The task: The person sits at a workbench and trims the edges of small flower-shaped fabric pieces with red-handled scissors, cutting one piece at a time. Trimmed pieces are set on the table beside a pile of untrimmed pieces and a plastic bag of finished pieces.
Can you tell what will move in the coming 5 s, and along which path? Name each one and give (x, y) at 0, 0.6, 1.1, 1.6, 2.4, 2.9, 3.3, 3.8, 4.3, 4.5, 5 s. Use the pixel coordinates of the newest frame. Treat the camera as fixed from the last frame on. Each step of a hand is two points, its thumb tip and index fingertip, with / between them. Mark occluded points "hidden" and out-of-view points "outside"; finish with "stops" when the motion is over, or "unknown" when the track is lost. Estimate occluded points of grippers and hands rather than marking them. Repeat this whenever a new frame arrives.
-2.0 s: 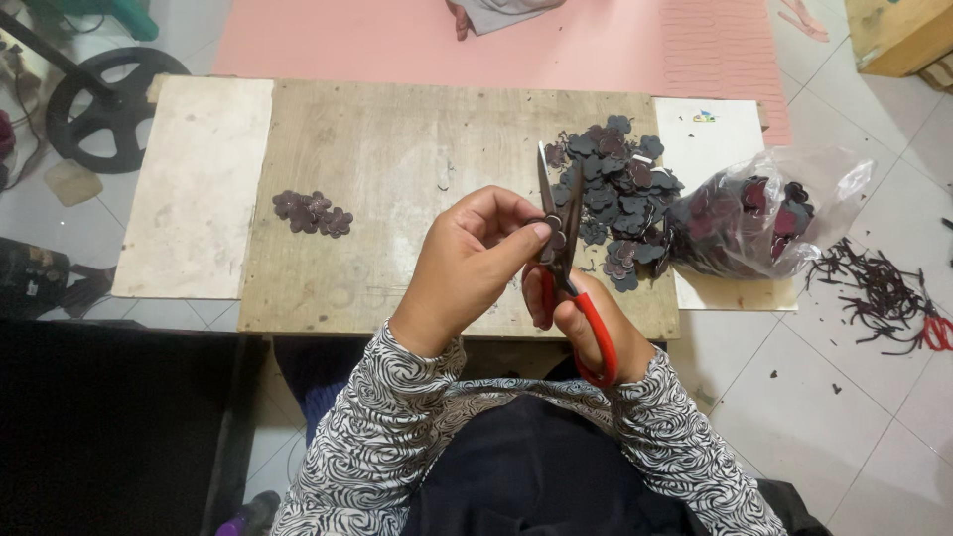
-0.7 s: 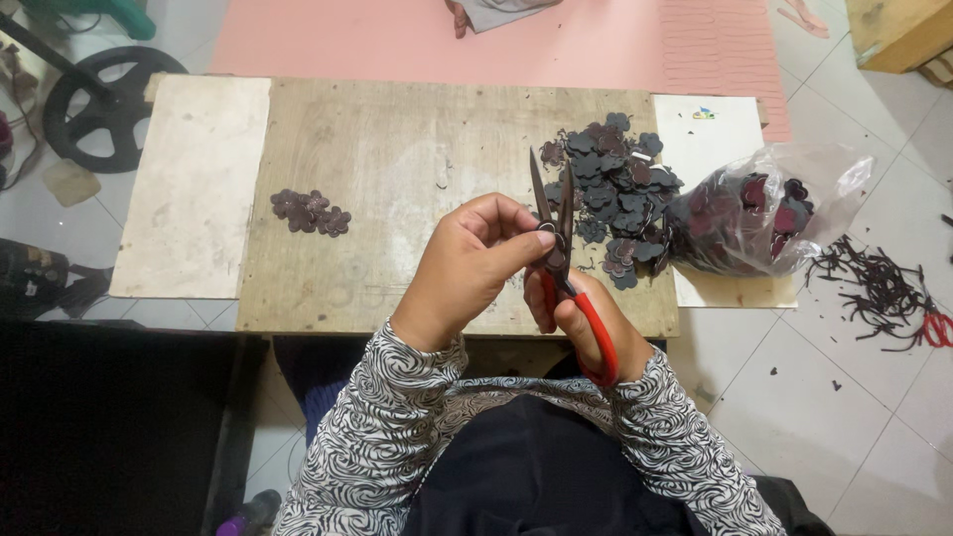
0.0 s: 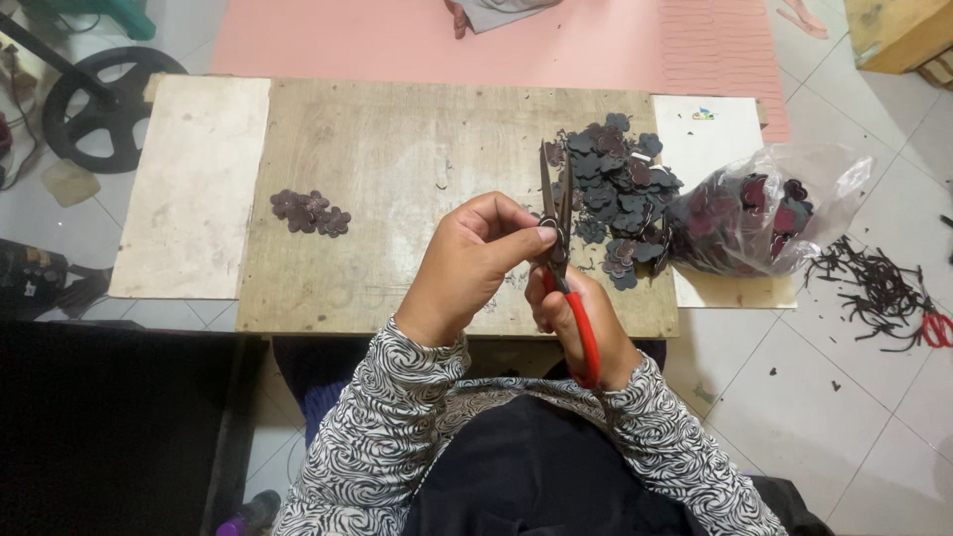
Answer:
dark brown flower-shaped fabric piece: (548, 238) (540, 231) (531, 221) (520, 208) (532, 225) (531, 228) (537, 233) (547, 236) (544, 246) stops
left hand: (543, 234)/(535, 233) (535, 224)/(529, 220) (523, 215)/(533, 202) (513, 214)/(515, 201) (531, 230)/(520, 209) (533, 228)/(527, 217) (534, 231)/(528, 226) (542, 230)/(537, 229) (541, 241)/(536, 237) stops
right hand: (553, 299)/(537, 303) (551, 297)/(539, 304) (565, 297)/(530, 283) (542, 318)/(516, 285) (541, 317)/(527, 299) (546, 311)/(526, 301) (560, 320)/(521, 302) (570, 319)/(515, 278) (565, 321)/(524, 309) (561, 320)/(523, 310) (554, 316)/(527, 308)

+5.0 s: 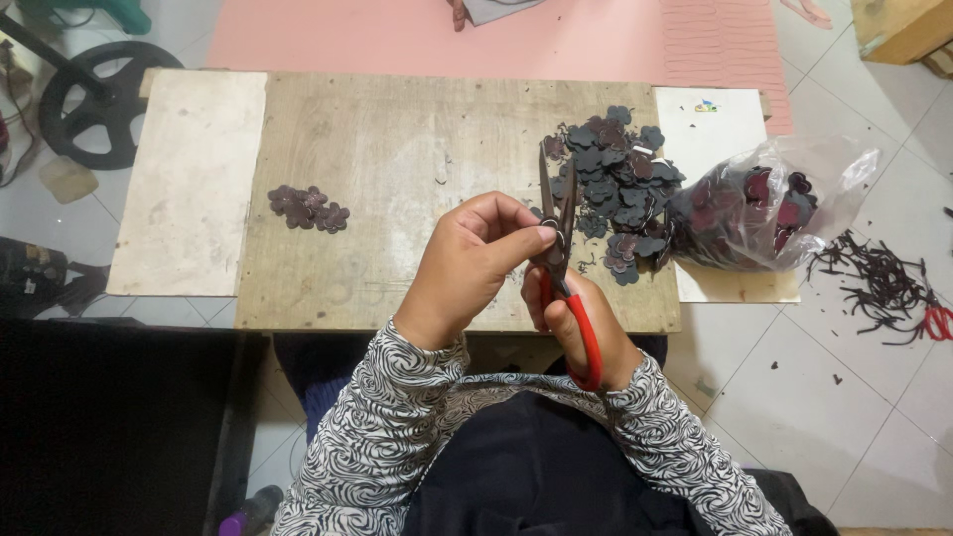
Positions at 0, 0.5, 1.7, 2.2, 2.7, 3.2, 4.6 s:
red-handled scissors: (558, 274) (561, 270) (564, 268) (560, 270) (558, 273) (553, 273) (676, 247)
dark brown flower-shaped fabric piece: (548, 240) (553, 237) (556, 235) (549, 237) (540, 237) (530, 236) (581, 264)
left hand: (544, 232)/(538, 232) (549, 231)/(542, 231) (553, 227)/(551, 221) (542, 228)/(543, 219) (533, 225)/(534, 217) (525, 223)/(529, 211) (574, 262)/(567, 250)
right hand: (558, 311)/(530, 303) (552, 303)/(531, 300) (561, 301)/(533, 299) (556, 304)/(532, 303) (552, 304)/(537, 309) (549, 299)/(538, 310) (603, 257)/(603, 244)

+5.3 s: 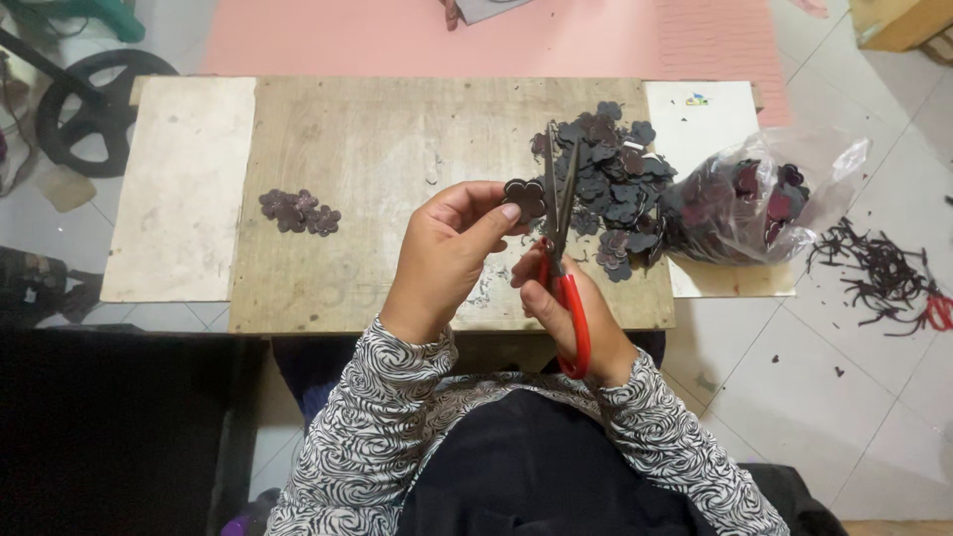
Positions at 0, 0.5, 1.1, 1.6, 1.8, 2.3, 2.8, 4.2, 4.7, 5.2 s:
red-handled scissors: (555, 256) (529, 259) (528, 258) (529, 261) (530, 260) (529, 261) (528, 263) (527, 267) (527, 276) (525, 276)
dark brown flower-shaped fabric piece: (524, 199) (505, 195) (507, 196) (513, 201) (514, 200) (514, 202) (513, 203) (515, 209) (505, 206) (508, 219)
left hand: (511, 208)/(516, 195) (497, 203)/(489, 179) (494, 211)/(482, 168) (496, 211)/(476, 180) (495, 208)/(472, 180) (493, 211)/(466, 186) (489, 209)/(463, 191) (499, 216)/(468, 202) (485, 213)/(455, 200) (491, 225)/(456, 209)
right hand: (527, 287)/(521, 265) (503, 296)/(495, 271) (514, 300)/(499, 271) (523, 300)/(505, 282) (528, 303)/(504, 284) (533, 298)/(514, 296) (533, 295)/(516, 302) (534, 312)/(497, 288) (537, 325)/(499, 298) (532, 322)/(498, 298)

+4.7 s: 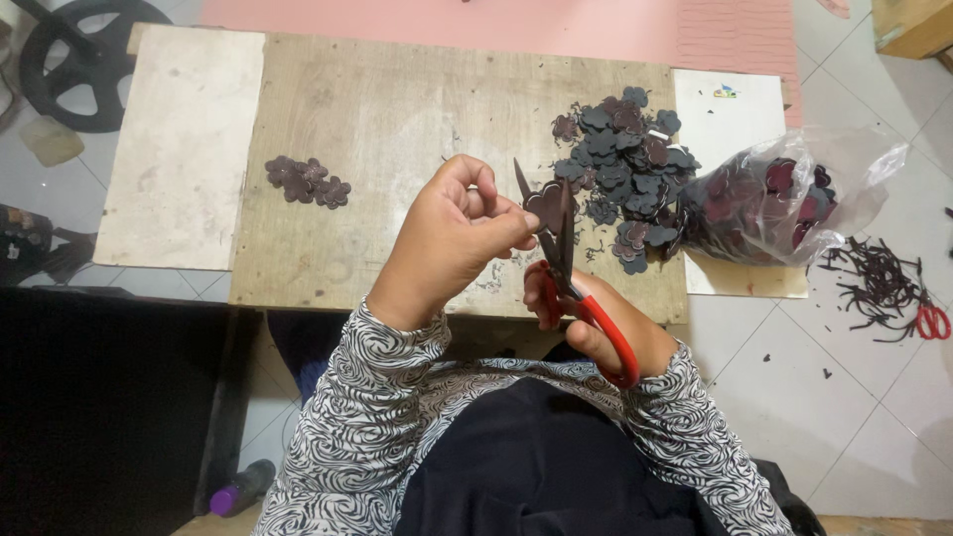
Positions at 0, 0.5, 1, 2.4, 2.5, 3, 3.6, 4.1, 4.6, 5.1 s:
red-handled scissors: (563, 280) (560, 280) (556, 278) (555, 274) (555, 274) (556, 277) (558, 277) (554, 271) (557, 268) (584, 276)
dark brown flower-shaped fabric piece: (546, 207) (548, 221) (545, 223) (547, 219) (547, 219) (551, 226) (551, 222) (546, 210) (551, 202) (580, 209)
left hand: (525, 213)/(494, 197) (530, 226)/(494, 206) (525, 227)/(494, 208) (528, 221)/(505, 201) (529, 224)/(504, 204) (530, 232)/(500, 212) (534, 229)/(501, 212) (533, 215)/(519, 194) (537, 213)/(533, 207) (564, 224)/(555, 221)
right hand: (579, 333)/(527, 298) (572, 329)/(526, 298) (554, 332)/(528, 288) (565, 326)/(526, 293) (562, 327)/(527, 292) (564, 332)/(529, 294) (570, 323)/(526, 296) (560, 325)/(527, 299) (553, 316)/(522, 269) (582, 331)/(538, 277)

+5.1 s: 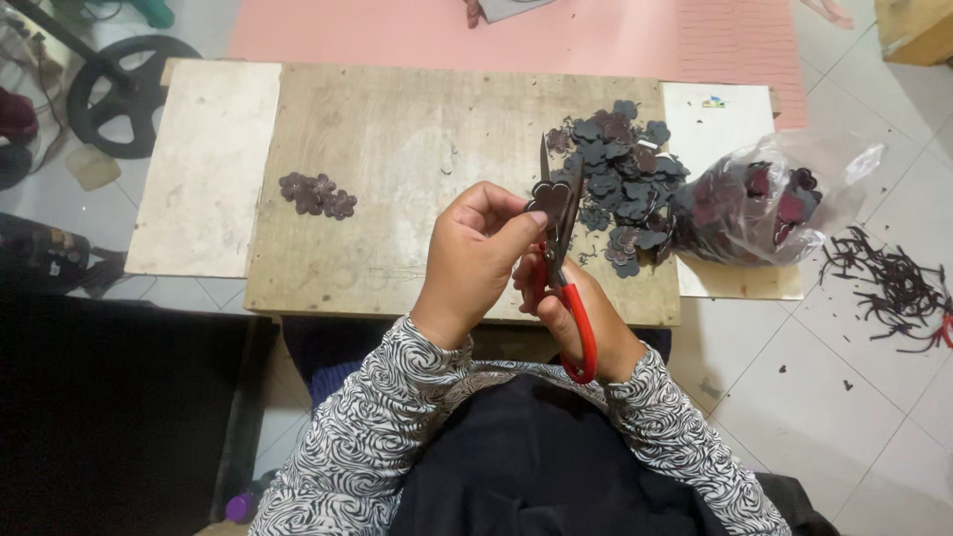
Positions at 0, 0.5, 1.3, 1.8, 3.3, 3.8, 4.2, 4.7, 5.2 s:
red-handled scissors: (555, 264) (561, 258) (548, 256) (550, 252) stops
dark brown flower-shaped fabric piece: (549, 201) (561, 199) (544, 199) (544, 195) (532, 191) (533, 200) (537, 203) (539, 210) (536, 214)
right hand: (548, 310)/(518, 268) (546, 303)/(523, 262) (544, 292)/(520, 274) (549, 285)/(525, 280) (545, 283)/(522, 278) (545, 283)/(515, 272) (558, 277)/(514, 271) (562, 274)/(519, 283) (550, 278)/(518, 278)

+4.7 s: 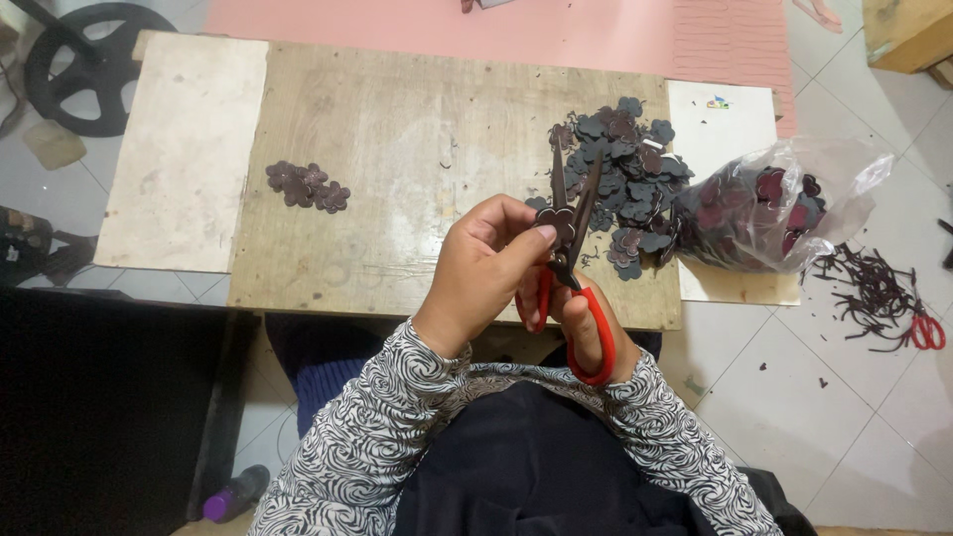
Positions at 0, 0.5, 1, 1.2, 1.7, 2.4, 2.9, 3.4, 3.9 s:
red-handled scissors: (566, 268) (563, 269) (565, 262) (581, 248) (653, 239) (561, 251) (563, 252) (566, 247) (569, 244)
dark brown flower-shaped fabric piece: (554, 226) (551, 231) (552, 230) (538, 213) (553, 241) (500, 205) (477, 209) stops
left hand: (545, 231)/(543, 229) (549, 238)/(539, 245) (551, 237)/(542, 240) (533, 222)/(525, 222) (548, 247)/(539, 244) (496, 207)/(497, 205) (474, 211)/(474, 204) (462, 214)/(479, 200) (459, 207)/(477, 199)
right hand: (587, 305)/(530, 305) (571, 306)/(527, 297) (569, 303)/(534, 301) (594, 275)/(537, 276) (582, 249)/(585, 234) (557, 266)/(531, 284) (549, 271)/(530, 281) (545, 266)/(532, 273) (544, 261)/(533, 268)

